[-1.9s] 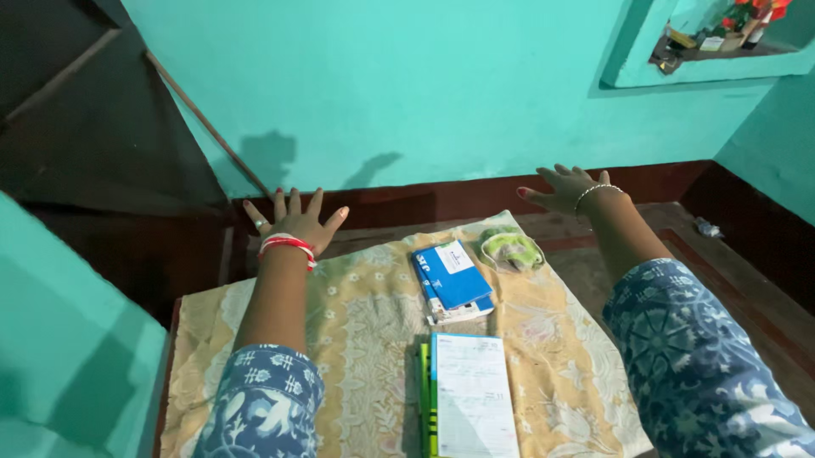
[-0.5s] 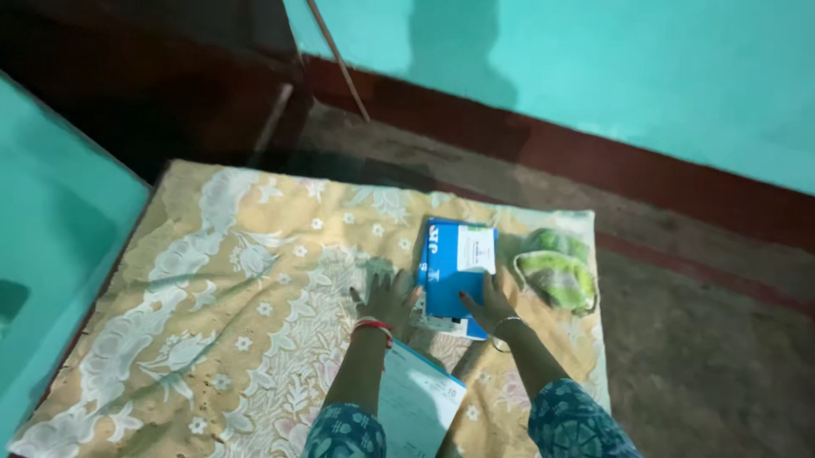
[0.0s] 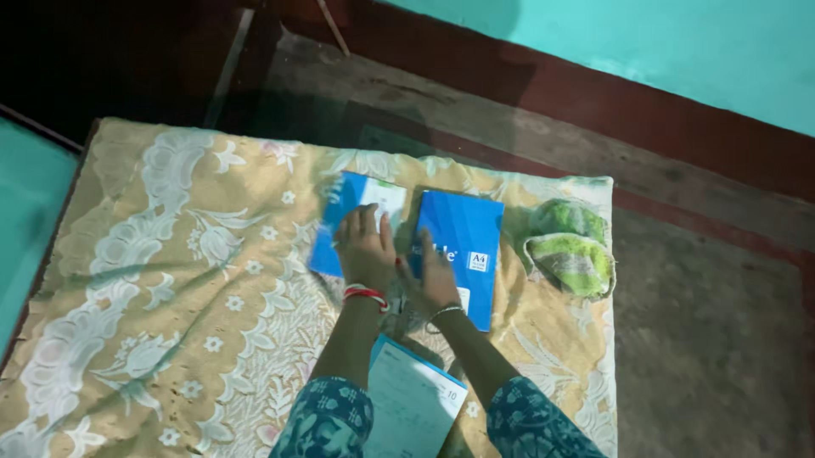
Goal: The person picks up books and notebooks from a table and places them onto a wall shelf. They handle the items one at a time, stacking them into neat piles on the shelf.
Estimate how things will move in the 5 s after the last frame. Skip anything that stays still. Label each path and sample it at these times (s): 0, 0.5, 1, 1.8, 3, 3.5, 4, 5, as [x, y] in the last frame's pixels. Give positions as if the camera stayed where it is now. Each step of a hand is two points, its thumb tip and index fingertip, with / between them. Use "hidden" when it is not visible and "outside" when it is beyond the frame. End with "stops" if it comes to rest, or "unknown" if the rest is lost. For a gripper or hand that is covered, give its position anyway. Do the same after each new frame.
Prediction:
small blue JK notebook: [357, 226] [327, 222] [327, 222] [327, 222] [327, 222] [327, 222] [327, 222] hidden
blue Sparkle notebook: [458, 258] [454, 253] [459, 261] [460, 272] [506, 154] [392, 82] outside outside
left hand: [385, 217]/[376, 207] [424, 237]/[406, 229] [435, 250]/[419, 247] [432, 249]/[415, 258] [485, 147]/[441, 173] unknown
right hand: [403, 262]/[431, 230] [453, 269]/[497, 255] [474, 264]/[498, 255] [483, 261]/[472, 270] [651, 203]/[576, 214] unknown

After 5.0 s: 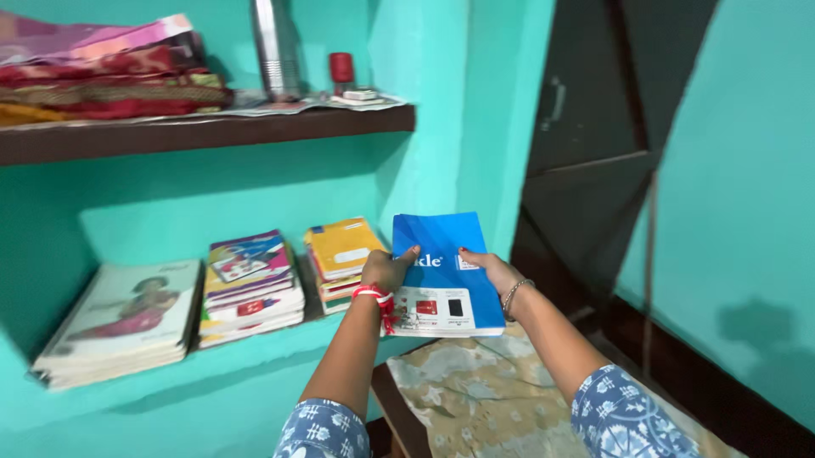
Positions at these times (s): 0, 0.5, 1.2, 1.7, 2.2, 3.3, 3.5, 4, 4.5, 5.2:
blue Sparkle notebook: [443, 274] [380, 267] [369, 277] [365, 252] [363, 249] [363, 242] [360, 243] stops
left hand: [419, 249]/[403, 265] [348, 245]/[343, 252] [332, 271]/[330, 280] [338, 247]/[340, 251] [363, 273]/[331, 245] [366, 269]/[351, 247] [364, 270]/[347, 250] [312, 255]/[290, 234] [285, 221]/[263, 201] [330, 230]/[316, 205]
right hand: [460, 249]/[451, 267] [385, 241]/[380, 258] [369, 252]/[366, 266] [379, 233]/[376, 242] [372, 269]/[380, 245] [375, 264]/[383, 247] [378, 271]/[382, 246] [384, 270]/[388, 238] [372, 224]/[384, 200] [442, 240]/[475, 216]

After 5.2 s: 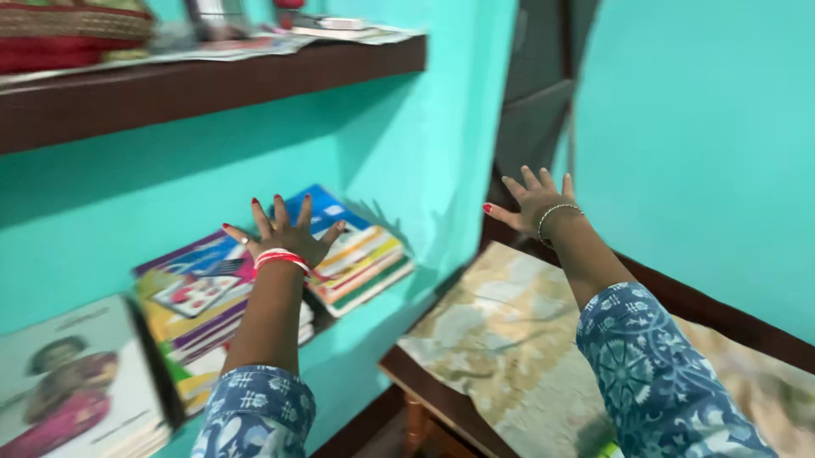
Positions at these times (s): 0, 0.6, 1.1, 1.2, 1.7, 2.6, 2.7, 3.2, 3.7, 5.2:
white handwritten notepad with blue edge: hidden outside outside outside outside [610, 424] [592, 410] [522, 381] stops
lime GREEN book: hidden outside outside outside outside outside outside [625, 457] [616, 414] [616, 414]
left hand: [343, 226]/[306, 196] [555, 251]/[514, 215] [648, 294]/[597, 256] [653, 299]/[602, 260] [670, 396]/[620, 352] outside/[585, 445] [629, 457]/[592, 438] outside outside [707, 310]/[654, 309]
right hand: [485, 212]/[506, 177] [742, 266]/[760, 238] outside outside [792, 449]/[802, 422] [693, 408]/[676, 429] [690, 406]/[673, 424] [668, 422]/[655, 434] [670, 446]/[663, 451] [764, 320]/[733, 318]

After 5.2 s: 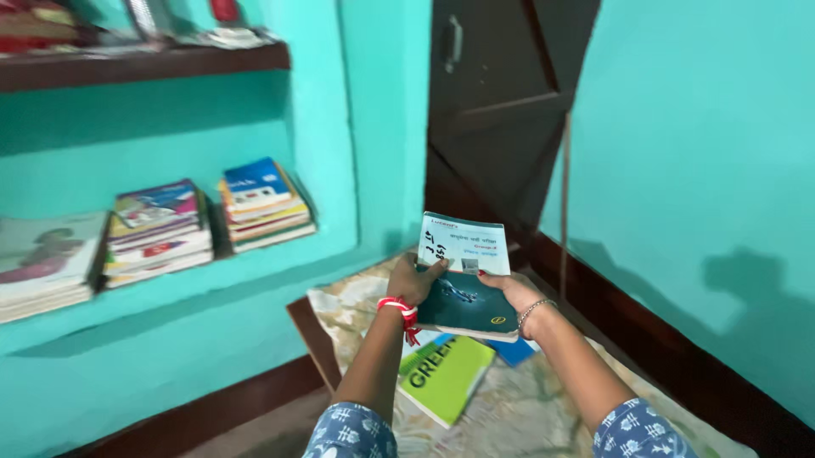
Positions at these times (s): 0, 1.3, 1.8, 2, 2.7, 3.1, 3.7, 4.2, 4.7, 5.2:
dark teal and white book: [465, 276] [153, 225] [120, 201] [109, 196] [116, 182] [128, 190] [144, 193] [151, 194] [133, 188] [127, 188]
left hand: [446, 263]/[427, 263] [158, 227]/[148, 236] [117, 213]/[108, 227] [106, 211]/[108, 217] [106, 204]/[114, 207] [151, 216]/[120, 210] [156, 230]/[123, 212] [158, 231]/[124, 208] [141, 220]/[134, 211] [143, 216]/[131, 202]
right hand: [482, 276]/[474, 277] [204, 224]/[205, 219] [158, 203]/[164, 202] [148, 197]/[149, 199] [158, 176]/[158, 181] [158, 203]/[172, 191] [165, 226]/[189, 199] [168, 229]/[192, 201] [156, 222]/[171, 207] [182, 214]/[194, 199]

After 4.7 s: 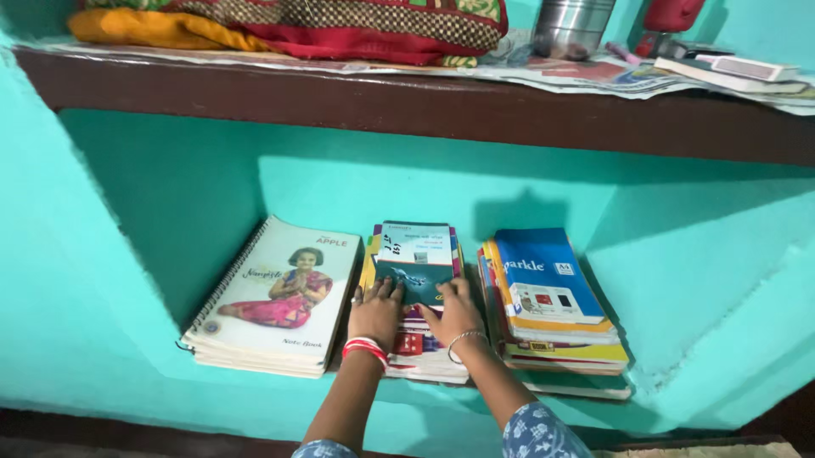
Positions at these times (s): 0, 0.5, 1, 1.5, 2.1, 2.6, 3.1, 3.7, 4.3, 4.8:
dark teal and white book: [414, 263] [414, 270] [418, 309] stops
left hand: [409, 307]/[399, 284] [415, 308]/[400, 273] [455, 268]/[441, 218] [566, 313]/[546, 250] outside outside outside outside outside outside
right hand: [422, 311]/[440, 286] [458, 312]/[472, 285] [601, 313]/[623, 275] outside outside unknown

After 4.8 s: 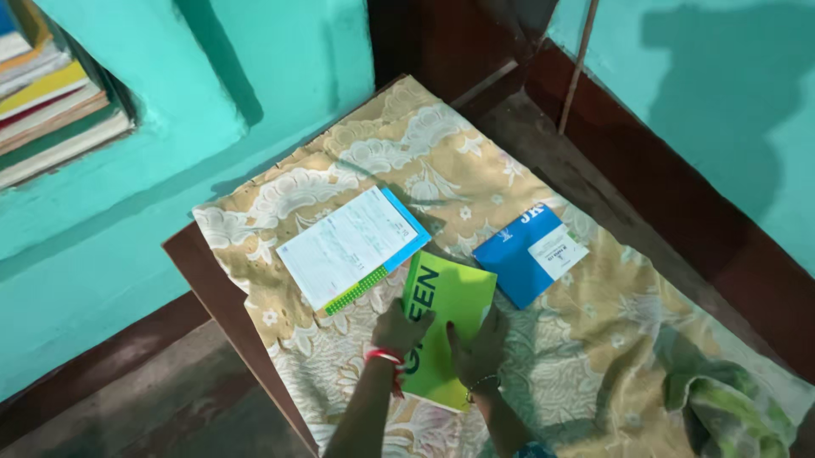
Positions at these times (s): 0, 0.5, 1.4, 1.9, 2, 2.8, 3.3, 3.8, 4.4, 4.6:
lime GREEN book: [443, 331] [457, 304] [401, 184] [278, 135] [237, 132] outside outside outside outside outside
left hand: [435, 314]/[410, 312] [441, 313]/[424, 298] [281, 237]/[283, 229] outside outside unknown
right hand: [450, 325]/[487, 302] [478, 310]/[461, 313] [330, 278]/[328, 273] outside outside unknown

